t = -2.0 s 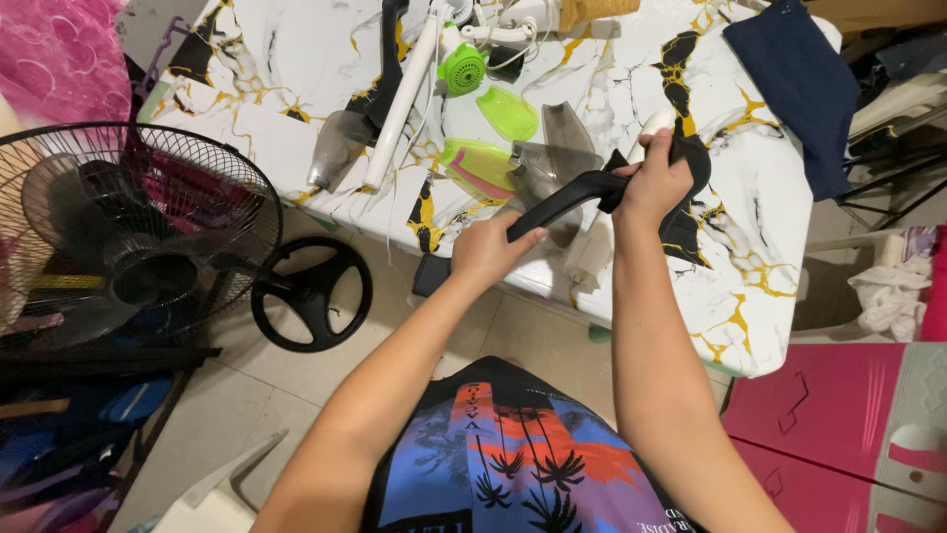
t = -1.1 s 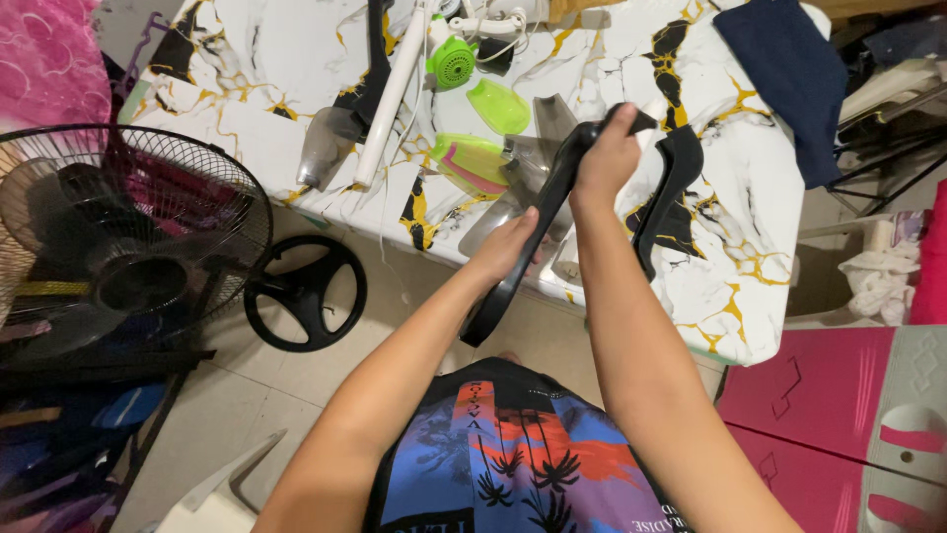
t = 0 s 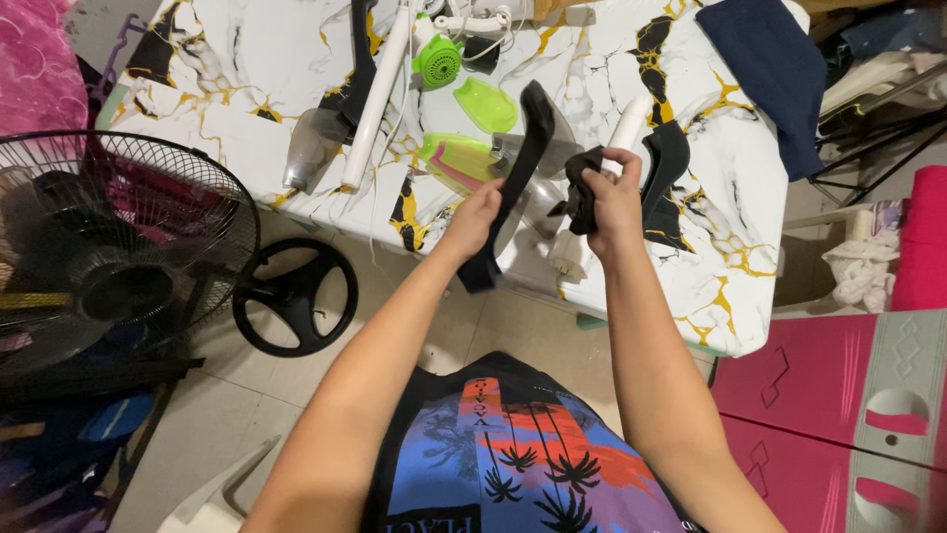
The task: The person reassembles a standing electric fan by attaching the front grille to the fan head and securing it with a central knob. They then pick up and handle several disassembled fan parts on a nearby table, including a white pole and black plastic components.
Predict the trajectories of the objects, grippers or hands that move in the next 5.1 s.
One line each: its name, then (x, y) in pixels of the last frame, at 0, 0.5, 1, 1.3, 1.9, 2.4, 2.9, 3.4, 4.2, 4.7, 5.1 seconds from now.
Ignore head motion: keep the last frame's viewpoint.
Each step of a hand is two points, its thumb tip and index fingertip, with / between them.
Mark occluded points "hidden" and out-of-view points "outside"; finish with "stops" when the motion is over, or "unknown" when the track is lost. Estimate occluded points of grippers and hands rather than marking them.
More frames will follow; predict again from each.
black curved plastic fan leg: (511, 185) (496, 198) (493, 194) (529, 185) (725, 215) (688, 243) stops
black curved plastic fan leg: (360, 65) (360, 65) (360, 65) (360, 65) (360, 65) (360, 65) (360, 65) (397, 81) (516, 134) (541, 190) (544, 190)
black wiping cloth: (580, 190) (571, 132) (524, 181) (534, 199) (707, 245) (643, 205) (459, 186) (448, 185) (551, 184) (584, 200) (571, 199)
left hand: (499, 188)/(505, 184) (482, 186)/(506, 206) (491, 167)/(512, 189) (523, 164)/(541, 181) (687, 238)/(678, 218) (588, 226)/(586, 208) (404, 161)/(399, 141) (387, 123)/(384, 118) (483, 194)/(492, 190) (496, 240)/(507, 237) (490, 238)/(516, 239)
right hand: (590, 169)/(599, 157) (572, 148)/(593, 102) (530, 195)/(528, 155) (535, 214)/(538, 184) (684, 249)/(713, 232) (641, 214)/(645, 192) (453, 178)/(464, 164) (446, 188)/(465, 161) (532, 174)/(546, 162) (548, 226)/(544, 203) (569, 200)/(564, 192)

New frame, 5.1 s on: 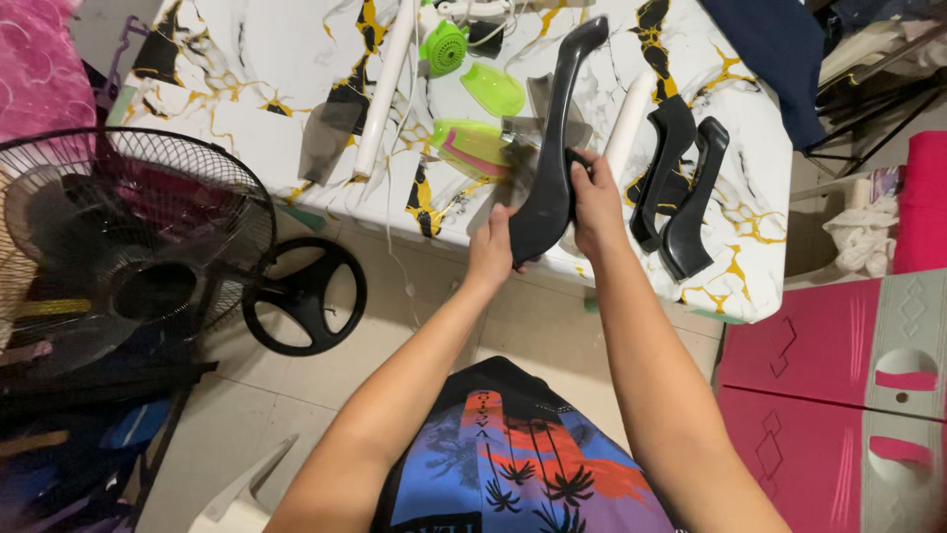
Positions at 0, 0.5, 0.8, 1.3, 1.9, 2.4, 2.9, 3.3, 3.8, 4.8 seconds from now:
black curved plastic fan leg: (552, 151) (449, 135) (507, 149) (555, 213) (558, 212) (538, 212) (523, 191) (525, 201) (477, 186) (567, 168)
black wiping cloth: (579, 163) (506, 224) (481, 186) (611, 127) (647, 129) (588, 170) (619, 132) (514, 175) (501, 228) (641, 248)
left hand: (498, 207)/(523, 209) (463, 158)/(490, 165) (485, 177)/(510, 171) (523, 234)/(517, 247) (522, 245)/(512, 261) (507, 237)/(509, 252) (497, 233)/(508, 241) (508, 214)/(527, 224) (479, 186)/(493, 195) (558, 194)/(562, 197)
right hand: (576, 164)/(571, 157) (506, 215)/(504, 196) (491, 221)/(476, 203) (589, 168)/(577, 147) (651, 133)/(662, 126) (577, 166)/(580, 157) (621, 150)/(644, 116) (536, 209)/(513, 182) (525, 267)/(494, 241) (646, 269)/(651, 243)

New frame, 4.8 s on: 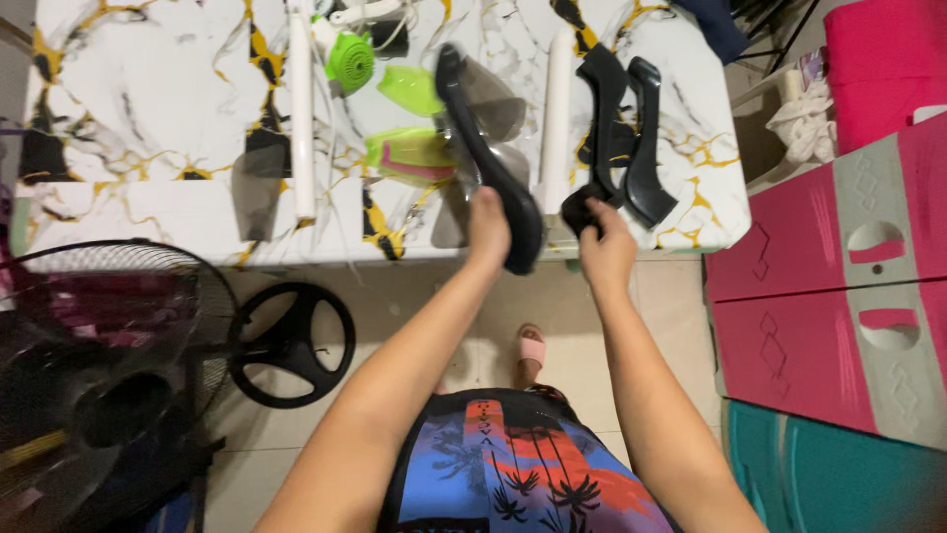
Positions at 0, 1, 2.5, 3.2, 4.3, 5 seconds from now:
black curved plastic fan leg: (482, 155) (600, 108) (567, 156) (534, 153) (536, 161) (488, 165)
black wiping cloth: (582, 209) (669, 185) stops
thick white fan pole: (556, 130) (542, 123) (352, 142) (368, 166) (409, 139) (339, 143)
left hand: (485, 181)/(491, 181) (544, 193)/(511, 162) (415, 167)/(367, 161) (427, 212)/(392, 198) (439, 181)/(400, 152) (392, 175)/(342, 141)
right hand: (593, 229)/(590, 202) (608, 169)/(611, 140) (514, 213)/(513, 201) (499, 216)/(502, 209) (550, 175)/(520, 177) (517, 209)/(507, 179)

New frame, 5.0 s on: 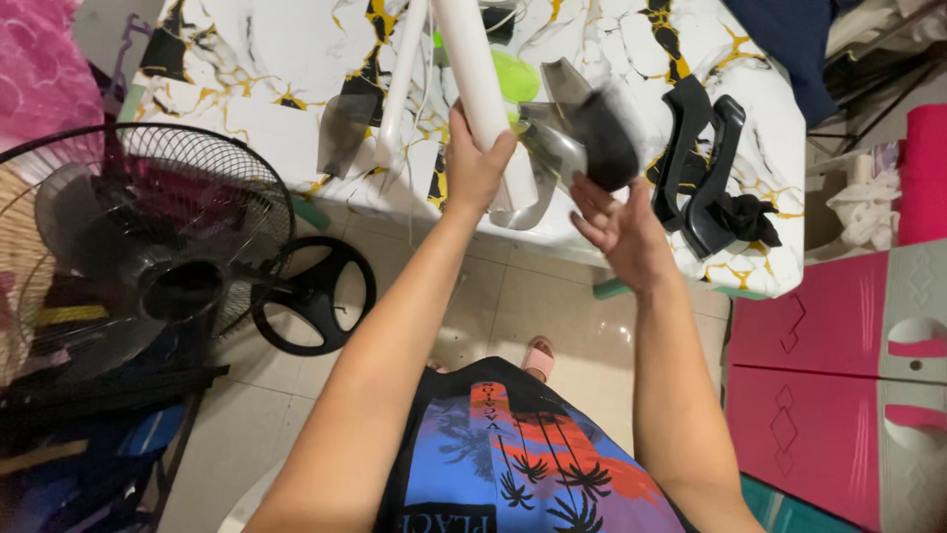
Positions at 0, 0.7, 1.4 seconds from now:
black curved plastic fan leg: (604, 145) (591, 233) (600, 242)
thick white fan pole: (479, 86) (496, 71) (502, 73)
left hand: (509, 133)/(470, 92) (505, 83)/(497, 55) (511, 86)/(500, 54)
right hand: (624, 190)/(613, 166) (582, 229)/(592, 196) (578, 226)/(595, 212)

